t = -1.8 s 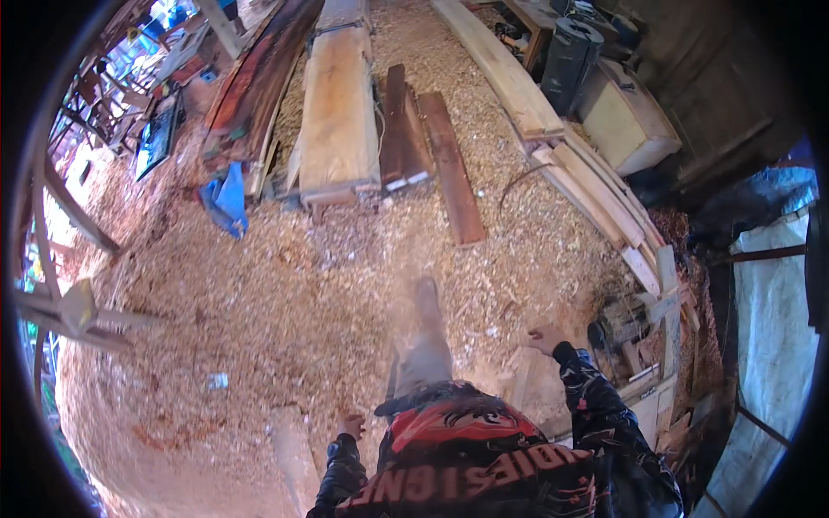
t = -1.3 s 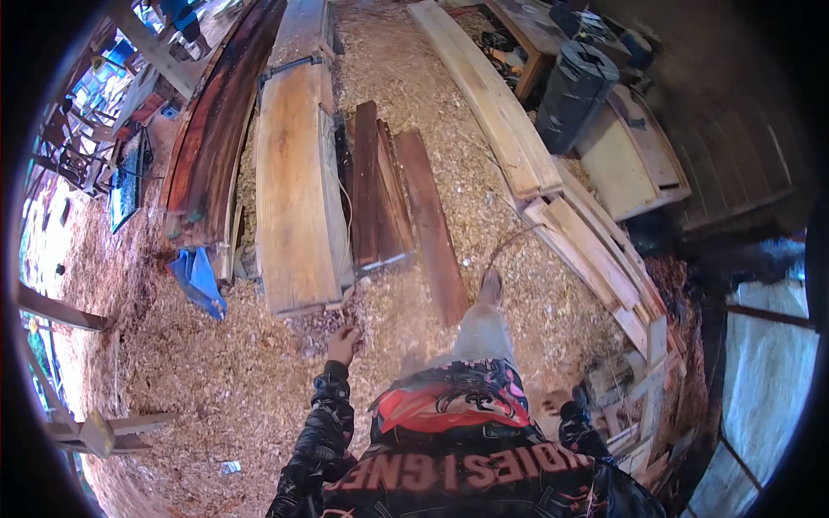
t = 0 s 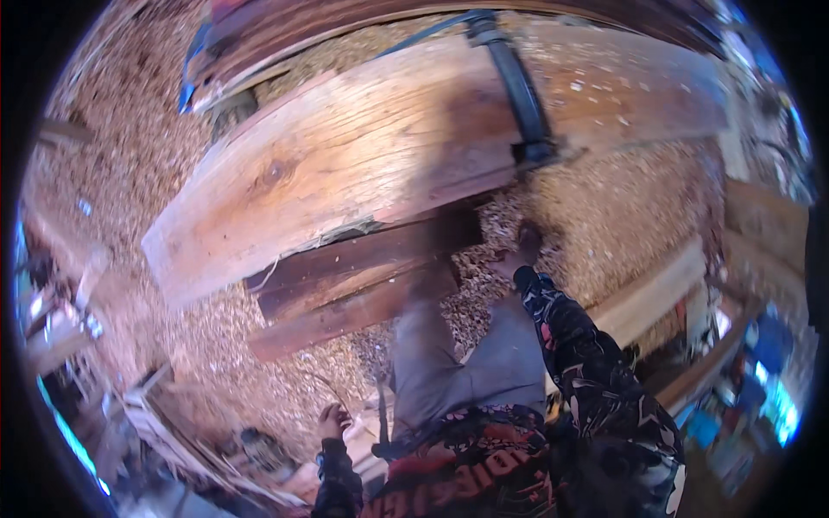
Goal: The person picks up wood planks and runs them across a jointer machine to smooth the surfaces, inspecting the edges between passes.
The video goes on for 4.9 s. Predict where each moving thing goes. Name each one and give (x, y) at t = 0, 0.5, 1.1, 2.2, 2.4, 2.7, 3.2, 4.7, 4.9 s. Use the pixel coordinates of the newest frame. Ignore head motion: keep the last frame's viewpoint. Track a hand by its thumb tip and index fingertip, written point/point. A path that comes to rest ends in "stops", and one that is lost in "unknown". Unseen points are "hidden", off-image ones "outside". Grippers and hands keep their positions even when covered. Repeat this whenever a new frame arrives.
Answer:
dark reddish-brown wood plank: (365, 256) (369, 277) (583, 289) (713, 161) (706, 137) (680, 117) (641, 108) (659, 97) (659, 97)
left hand: (335, 405)/(337, 404) (540, 423)/(537, 424) (522, 325)/(524, 307) (730, 171)/(720, 166) (724, 148)/(715, 156) (694, 101)/(684, 98) (645, 74)/(633, 77) unknown
right hand: (485, 266)/(497, 260) (474, 264)/(471, 259) (689, 353)/(695, 351) (750, 129)/(742, 132) (746, 128)/(740, 127) (730, 112)/(724, 115) (728, 120)/(723, 96) (718, 116)/(710, 90) (718, 115)/(709, 89)

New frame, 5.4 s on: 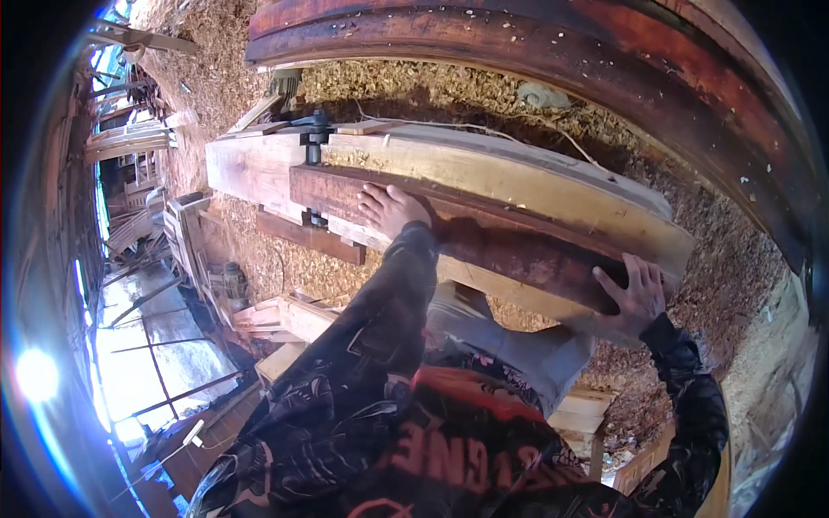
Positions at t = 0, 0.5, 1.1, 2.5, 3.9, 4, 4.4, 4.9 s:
dark reddish-brown wood plank: (459, 227) (442, 223) (418, 220) (300, 183) (254, 173) (245, 182) (222, 192) (218, 274)
left hand: (388, 187)/(365, 186) (374, 187)/(352, 185) (356, 184)/(336, 182) (261, 163)/(253, 164) (252, 157)/(242, 163) (246, 165)/(237, 172) (289, 324)/(293, 317) (285, 327)/(293, 309)
right hand: (601, 312)/(599, 269) (589, 308)/(582, 263) (563, 302)/(556, 256) (338, 221)/(333, 189) (281, 199)/(269, 171) (279, 202)/(265, 175) (274, 204)/(257, 176) (246, 264)/(242, 271)

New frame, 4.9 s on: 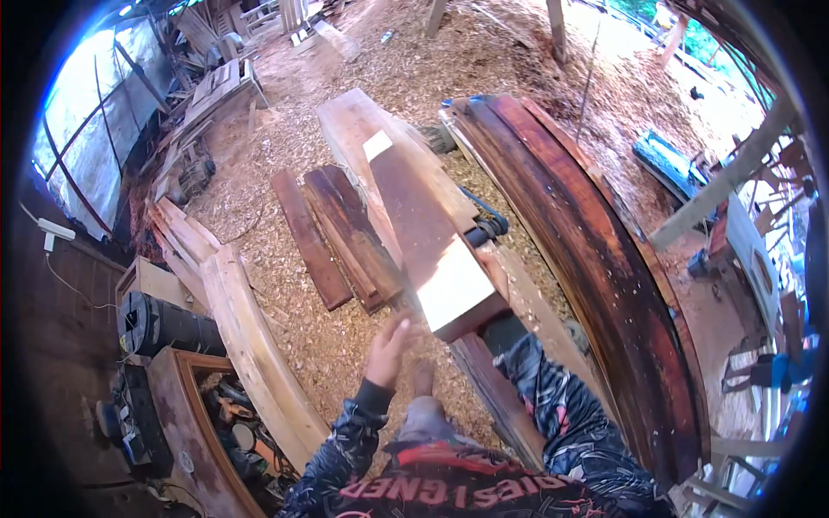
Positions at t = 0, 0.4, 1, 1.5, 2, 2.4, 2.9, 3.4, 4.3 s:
dark reddish-brown wood plank: (414, 214) (449, 286) (439, 280) (488, 346) (533, 440) (563, 429) (553, 406) (541, 387) (510, 338)
left hand: (406, 323)/(413, 313) (384, 326)/(420, 316) (387, 323)/(415, 303) (433, 280)/(456, 288) (542, 434)/(530, 436) (565, 406)/(544, 402) (531, 347)/(505, 336) (505, 321)/(482, 309) (471, 263)/(446, 252)
right hand: (474, 256)/(451, 249) (491, 334)/(463, 327) (486, 298)/(446, 288) (568, 431)/(550, 425) outside/(592, 517) (600, 509)/(615, 496) (587, 488)/(600, 467) (579, 471)/(584, 452) (558, 424)/(559, 403)

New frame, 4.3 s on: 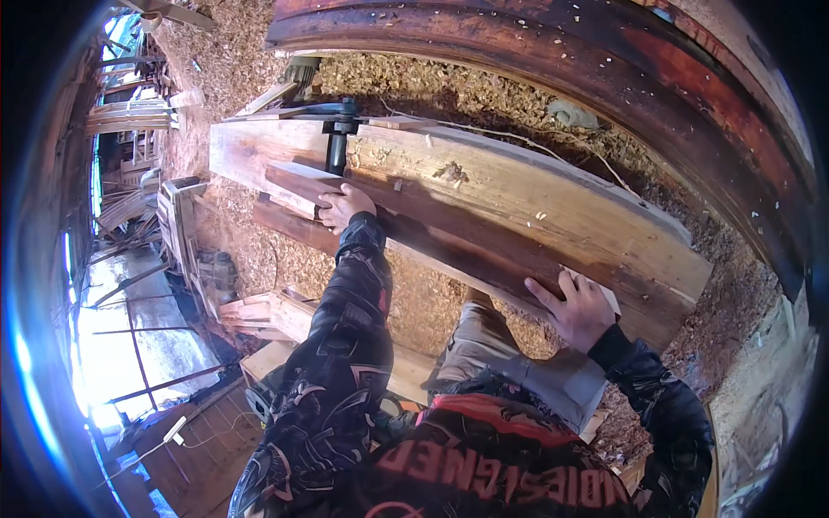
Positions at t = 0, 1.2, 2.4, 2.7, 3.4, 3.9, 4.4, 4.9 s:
dark reddish-brown wood plank: (421, 233) (335, 200) (298, 179) (290, 180) (277, 174) (273, 171) (259, 169) (285, 218)
left hand: (344, 186)/(321, 198) (279, 165)/(265, 180) (289, 157)/(269, 166) (275, 164)/(257, 171) (263, 158)/(249, 164) (257, 155)/(242, 161) (256, 151)/(246, 164) (308, 269)/(292, 262)
right hand: (554, 306)/(532, 280) (413, 242)/(385, 216) (342, 209)/(322, 185) (323, 204)/(307, 185) (298, 191)/(287, 176) (289, 189)/(277, 172) (280, 186)/(270, 171) (292, 242)/(284, 229)

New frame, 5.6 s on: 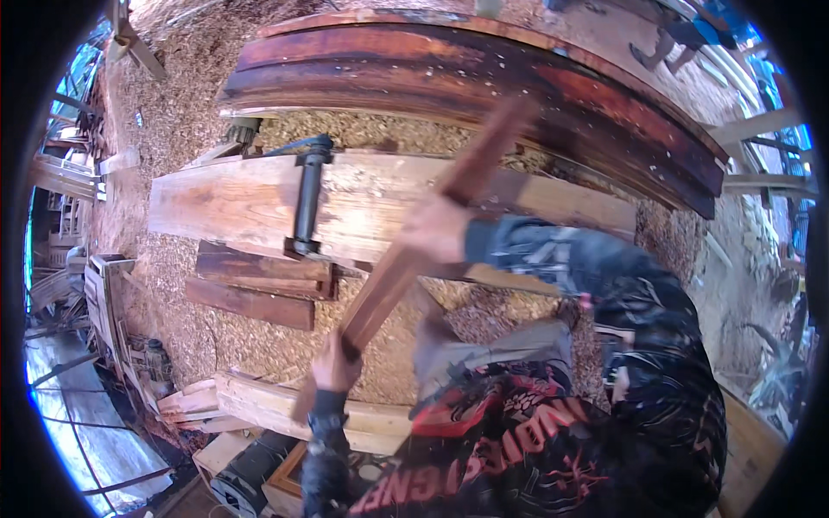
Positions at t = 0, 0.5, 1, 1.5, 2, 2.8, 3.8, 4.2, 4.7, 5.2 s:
dark reddish-brown wood plank: (408, 256) (600, 266) (549, 259) (532, 236) (542, 234) (514, 243) (475, 229) (467, 228) (457, 226) (444, 225)
left hand: (362, 353)/(344, 329) (566, 280)/(577, 261) (516, 285)/(497, 256) (509, 263)/(519, 202) (538, 231)/(507, 200) (448, 209)/(419, 208) (397, 204)/(370, 202) unknown
right hand: (431, 251)/(418, 242) (655, 295)/(666, 261) (603, 284)/(610, 240) (593, 271)/(596, 227) (605, 272)/(611, 229) (618, 289)/(617, 251) (590, 279)/(589, 241) (583, 274)/(583, 237) (575, 274)/(575, 236) (564, 274)/(562, 239)

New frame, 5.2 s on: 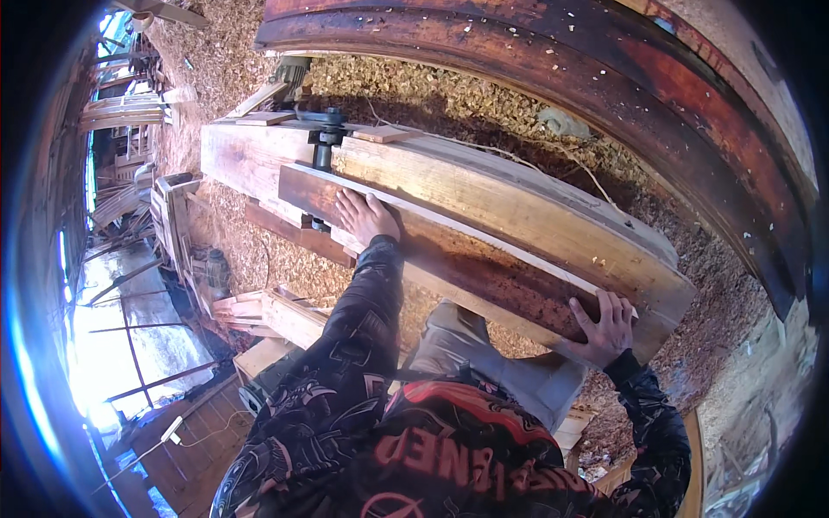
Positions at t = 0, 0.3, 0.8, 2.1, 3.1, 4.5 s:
dark reddish-brown wood plank: (435, 249) (420, 242) (395, 234) (346, 209) (306, 189) (265, 175)
left hand: (369, 194)/(343, 188) (357, 191)/(332, 185) (340, 185)/(317, 180) (295, 168)/(280, 166) (258, 155)/(247, 151) (262, 154)/(249, 158)
right hand: (562, 341)/(576, 301) (552, 335)/(560, 293) (534, 324)/(533, 281) (450, 282)/(439, 243) (351, 232)/(343, 201) (292, 208)/(286, 180)

